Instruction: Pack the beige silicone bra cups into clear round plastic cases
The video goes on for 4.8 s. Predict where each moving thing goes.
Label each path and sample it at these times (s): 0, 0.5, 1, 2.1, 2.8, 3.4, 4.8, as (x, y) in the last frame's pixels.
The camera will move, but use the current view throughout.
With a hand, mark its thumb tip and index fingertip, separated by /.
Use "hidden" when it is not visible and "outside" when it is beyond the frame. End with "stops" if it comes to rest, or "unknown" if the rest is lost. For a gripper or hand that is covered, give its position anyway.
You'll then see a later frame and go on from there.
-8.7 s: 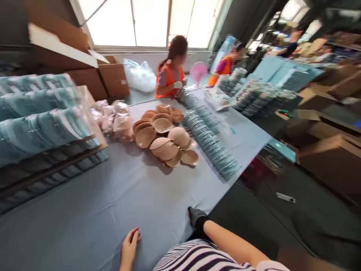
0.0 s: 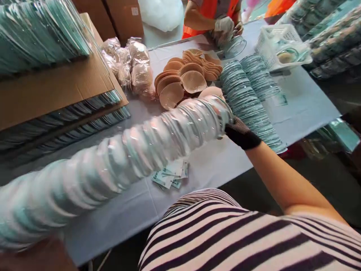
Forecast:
long row of nested clear plastic cases: (121, 162) (212, 178) (199, 172) (207, 173) stops
pair of beige silicone bra cups: hidden (217, 128) (217, 128) (212, 158) (198, 145) (194, 145) hidden
stack of beige silicone bra cups: hidden (204, 108) (204, 108) (204, 108) (202, 108) (199, 108) (210, 131)
right hand: (218, 123)/(215, 118) (253, 162)/(246, 155) unknown

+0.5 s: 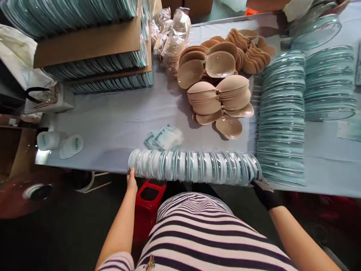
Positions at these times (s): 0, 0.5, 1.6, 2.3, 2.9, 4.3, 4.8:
long row of nested clear plastic cases: (195, 167) (186, 157) stops
pair of beige silicone bra cups: (226, 124) (226, 124) (199, 145) (197, 131) (196, 133) hidden hidden
stack of beige silicone bra cups: (219, 94) (219, 94) (219, 94) (218, 96) (217, 96) (210, 118) (198, 127)
left hand: (133, 168)/(135, 166) (142, 156)/(136, 151) (197, 131)/(205, 129) (201, 137)/(209, 132) (199, 136)/(205, 130) (187, 124)/(198, 123) (181, 129)/(172, 126)

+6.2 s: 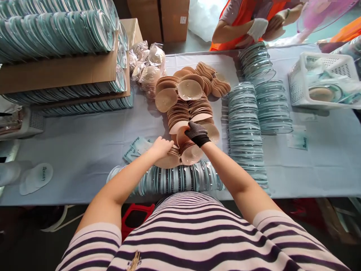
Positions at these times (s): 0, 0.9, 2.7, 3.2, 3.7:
stack of beige silicone bra cups: (191, 123) (192, 129) (222, 90) (179, 143) (185, 129)
left hand: (168, 153)/(170, 147) (163, 153)/(167, 133) (176, 158)/(176, 164) unknown
right hand: (186, 130)/(186, 127) (195, 126)/(190, 123) (219, 97)/(217, 92) (177, 147)/(174, 147) (184, 131)/(181, 130)

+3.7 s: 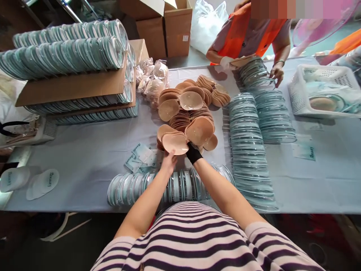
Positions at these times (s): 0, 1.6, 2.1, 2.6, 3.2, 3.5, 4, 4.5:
stack of beige silicone bra cups: (186, 137) (183, 140) (181, 139) stops
pair of beige silicone bra cups: hidden hidden hidden (190, 157) (187, 158) (187, 166) (185, 180) (184, 185)
left hand: (174, 148)/(170, 146) (177, 141)/(178, 142) (178, 158)/(186, 149) (184, 162)/(192, 160) (186, 158)/(187, 160) (184, 157)/(185, 161) (184, 174)/(184, 176) (182, 180)/(183, 184)

